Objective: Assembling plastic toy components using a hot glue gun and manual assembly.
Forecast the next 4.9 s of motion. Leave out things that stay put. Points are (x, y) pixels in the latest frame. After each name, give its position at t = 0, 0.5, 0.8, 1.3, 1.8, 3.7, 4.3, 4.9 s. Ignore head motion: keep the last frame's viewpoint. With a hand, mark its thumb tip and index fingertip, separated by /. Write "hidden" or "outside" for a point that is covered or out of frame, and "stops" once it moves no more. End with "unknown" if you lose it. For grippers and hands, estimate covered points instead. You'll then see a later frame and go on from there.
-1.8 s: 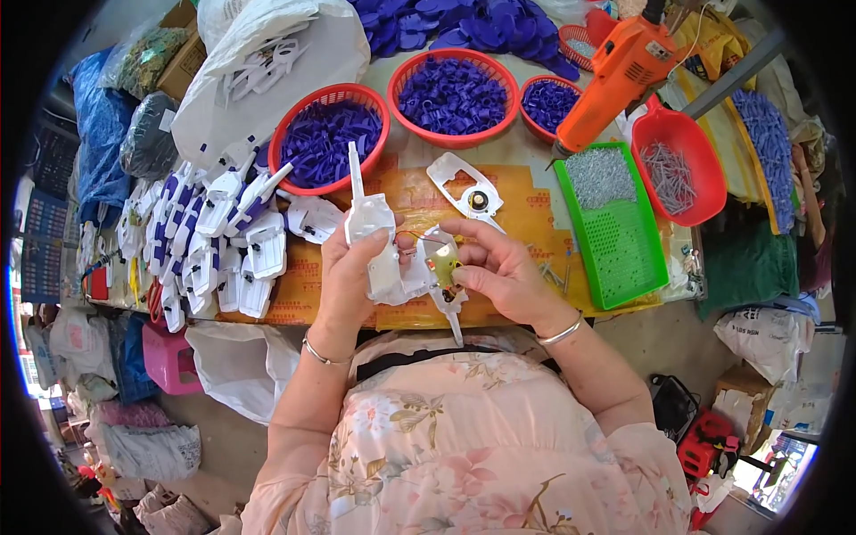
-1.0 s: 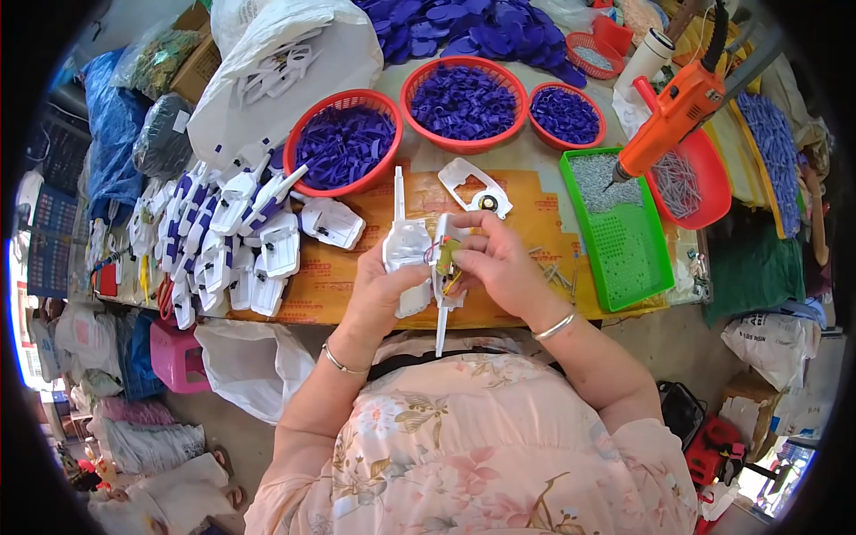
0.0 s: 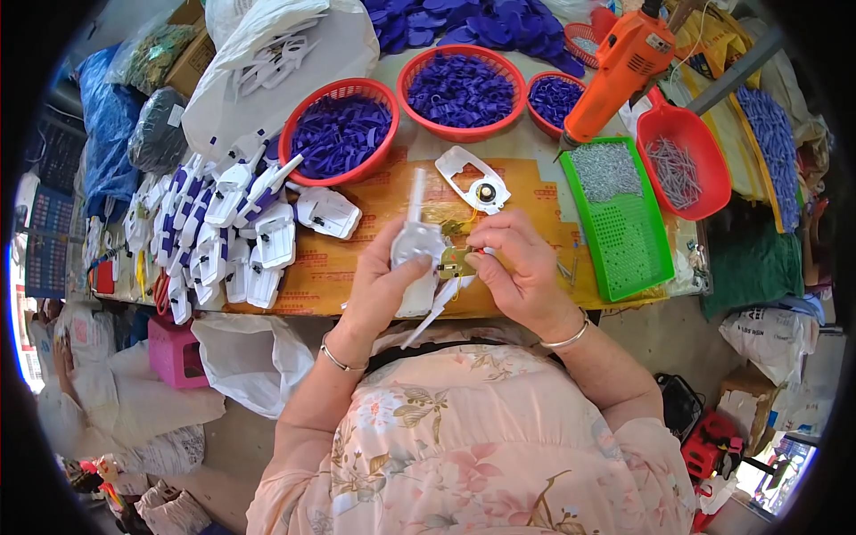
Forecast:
white plastic toy body with long barrel: (417, 254) (428, 262) (429, 262) (430, 264) (426, 270) (453, 270) (450, 278) (448, 277)
white plastic toy shell with speaker: (448, 289) (460, 292) (464, 286) (461, 293) (461, 287) (494, 298) (483, 311) (478, 310)
left hand: (426, 257)/(422, 215) (438, 269)/(446, 250) (442, 272)/(446, 260) (443, 270)/(445, 264) (435, 258)/(443, 250) (444, 269)/(460, 233) (432, 266)/(459, 243) (431, 260)/(456, 242)
right hand: (474, 260)/(473, 245) (469, 254)/(475, 242) (467, 247)/(460, 232) (460, 246)/(462, 239) (475, 255)/(473, 234) (477, 241)/(483, 232) (471, 249)/(481, 247) (471, 248)/(480, 243)

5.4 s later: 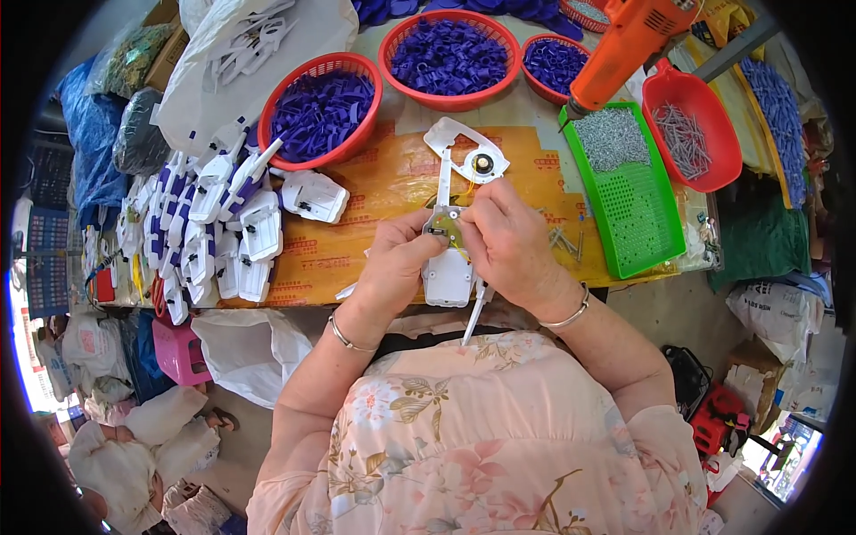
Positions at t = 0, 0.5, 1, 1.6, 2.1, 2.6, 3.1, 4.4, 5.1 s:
white plastic toy body with long barrel: (447, 257) (445, 250) (449, 247) (448, 243) (474, 250) (470, 241) stops
small yellow-green circuit board: (445, 230) (444, 224) (448, 220) (446, 223) (474, 227) (468, 218) stops
white plastic toy shell with speaker: (481, 290) (490, 265) (490, 263) (491, 263) (518, 261) (518, 260) (517, 260) (519, 267) (519, 269)
orange electric screwdriver: (631, 40) (631, 40) (651, 56) (725, 137) (725, 169) (719, 174) (716, 173) (624, 174) (614, 186)
left hand: (442, 241)/(460, 221) (439, 239)/(457, 211) (440, 237)/(458, 212) (440, 237)/(456, 212) (464, 241)/(482, 219) (459, 232)/(476, 209) (458, 234)/(475, 210) (469, 234)/(486, 208) (471, 232)/(488, 208)
right hand: (468, 227)/(475, 222) (565, 193)/(573, 177) (674, 69)/(676, 22) (689, 177)/(679, 122) (679, 156)/(694, 158) (677, 157)/(689, 162) (675, 158)/(689, 164) (530, 196)/(568, 157) (510, 204)/(553, 166)

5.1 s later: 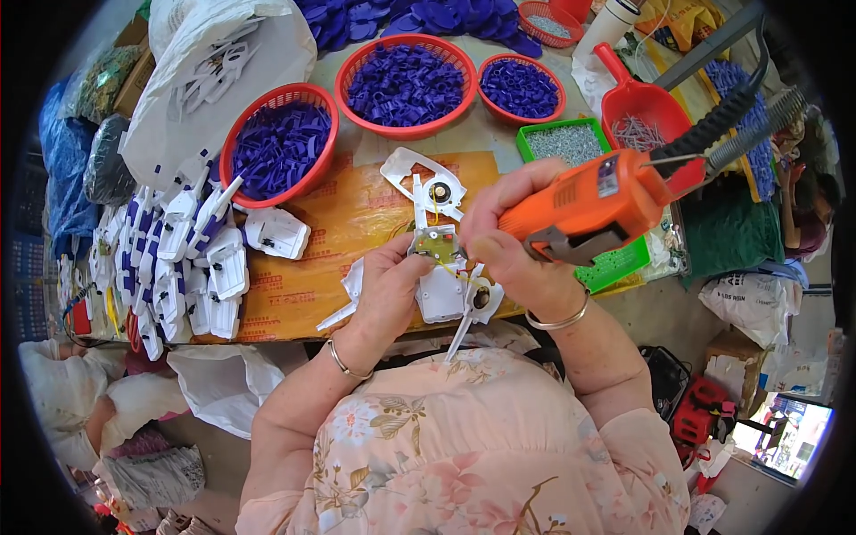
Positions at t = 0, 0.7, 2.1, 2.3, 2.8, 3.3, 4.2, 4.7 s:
white plastic toy body with long barrel: (437, 272) (437, 273) (442, 286) (442, 288) (443, 296) (419, 275) (407, 285) (400, 288)
small yellow-green circuit board: (435, 247) (436, 249) (443, 269) (445, 270) (445, 272) (419, 253) (405, 264) (396, 265)
white plastic toy shell with speaker: (481, 294) (482, 278) (476, 307) (479, 305) (492, 310) (470, 289) (457, 284) (451, 283)
orange electric screwdriver: (572, 210) (605, 181) (613, 106) stops
left hand: (433, 261)/(448, 236) (429, 266)/(448, 239) (445, 288)/(457, 248) (442, 287)/(453, 248) (440, 282)/(455, 253) (412, 269)/(430, 236) (393, 283)/(412, 239) (382, 285)/(400, 238)
right hand: (465, 241)/(508, 198) (522, 256)/(539, 168) (450, 250)/(456, 240) (446, 245)/(453, 242) (440, 243)/(449, 244) (500, 245)/(502, 227) (510, 230)/(509, 226) (535, 236)/(532, 230)

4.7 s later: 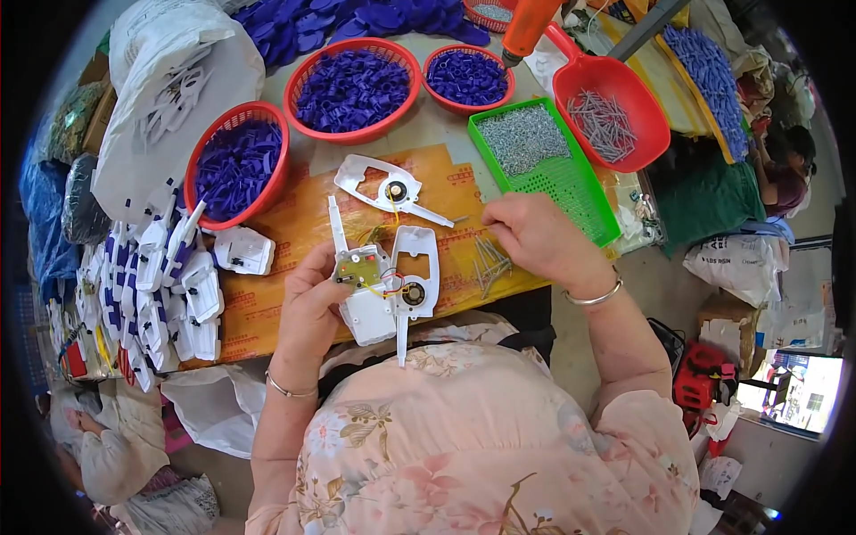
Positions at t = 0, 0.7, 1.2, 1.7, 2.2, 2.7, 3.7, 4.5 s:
white plastic toy body with long barrel: (365, 292) (368, 295) (371, 295) (375, 294) (377, 297) (383, 303) stops
small yellow-green circuit board: (358, 269) (369, 274) (371, 280) (375, 278) (377, 279) (382, 284) stops
white plastic toy shell with speaker: (415, 281) (419, 281) (423, 294) (427, 294) (430, 297) (438, 301) stops
left hand: (347, 291)/(359, 242) (359, 271)/(372, 244) (358, 254)/(382, 245) (361, 252)/(382, 240) (360, 246)/(380, 246) (366, 244)/(382, 251) (372, 251)/(387, 247) (370, 252)/(385, 250)
right hand: (495, 223)/(492, 218) (474, 261)/(465, 248) (380, 240)/(375, 232) (375, 237)/(378, 236) (373, 233)/(381, 235) (372, 230)/(384, 229) (366, 236)/(379, 237) (367, 235)/(375, 238)

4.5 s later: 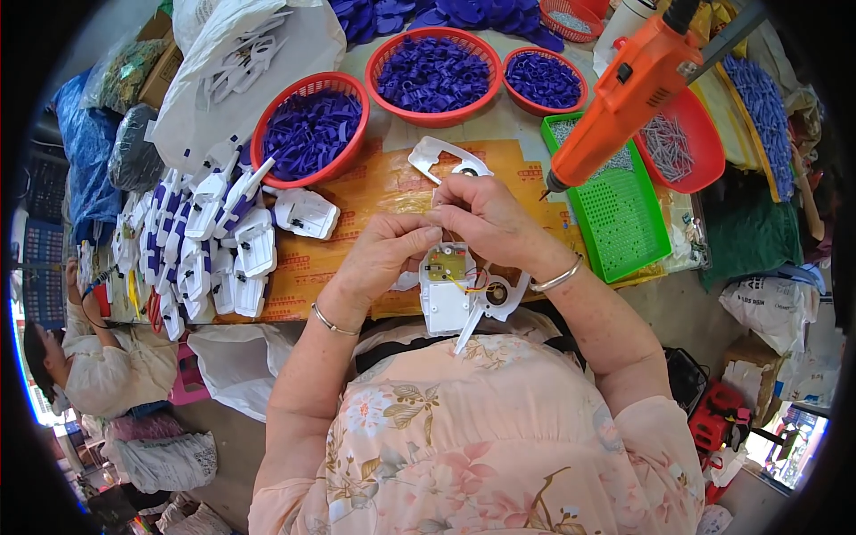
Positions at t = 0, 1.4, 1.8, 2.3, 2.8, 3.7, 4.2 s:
white plastic toy body with long barrel: (445, 288) (445, 288) (445, 289) (443, 287) (446, 288) (452, 269) (454, 270)
small yellow-green circuit board: (447, 266) (446, 270) (446, 270) (443, 268) (445, 269) (447, 249) (451, 250)
white plastic toy shell with speaker: (499, 289) (498, 291) (498, 292) (496, 291) (503, 281) (509, 271) (512, 268)
orange electric screwdriver: (626, 99) (626, 99) (626, 99) (626, 99) (598, 48) (687, 141) (695, 164)
right hand: (436, 215)/(444, 220) (432, 220)/(442, 222) (433, 219)/(440, 221) (468, 198)/(486, 170) (594, 78)/(605, 41) (662, 163)/(664, 143) (665, 154)/(670, 156)

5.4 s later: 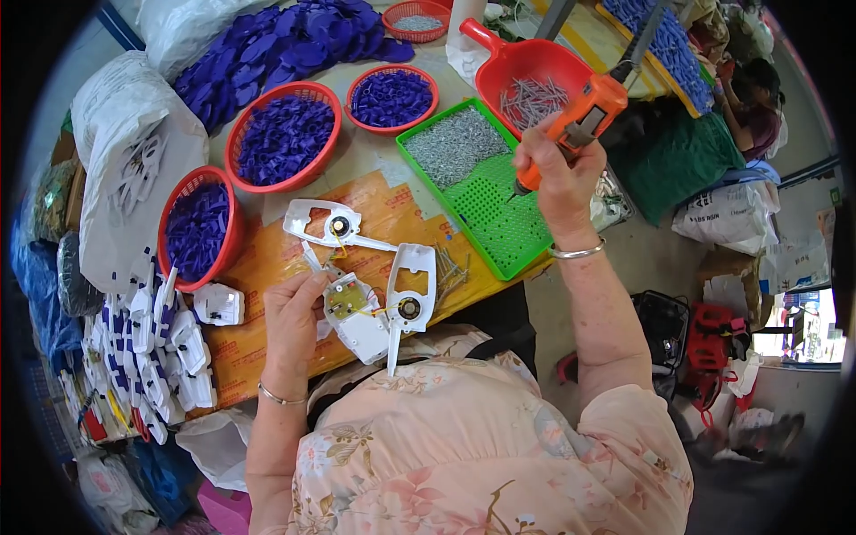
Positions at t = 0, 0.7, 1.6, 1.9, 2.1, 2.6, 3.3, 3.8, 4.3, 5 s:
white plastic toy shell with speaker: (411, 296) (410, 313) (411, 316) (413, 319) (413, 313) stops
orange electric screwdriver: (572, 130) (369, 191) (362, 194) (367, 206) (362, 197) (360, 198) (364, 204) (364, 203) (364, 202) (378, 197)
right hand: (531, 133)/(538, 134) (293, 299)/(319, 228) (287, 289)/(317, 236) (285, 285)/(311, 256) (282, 291)/(319, 255) (290, 303)/(316, 237) (289, 307)/(314, 228) unknown

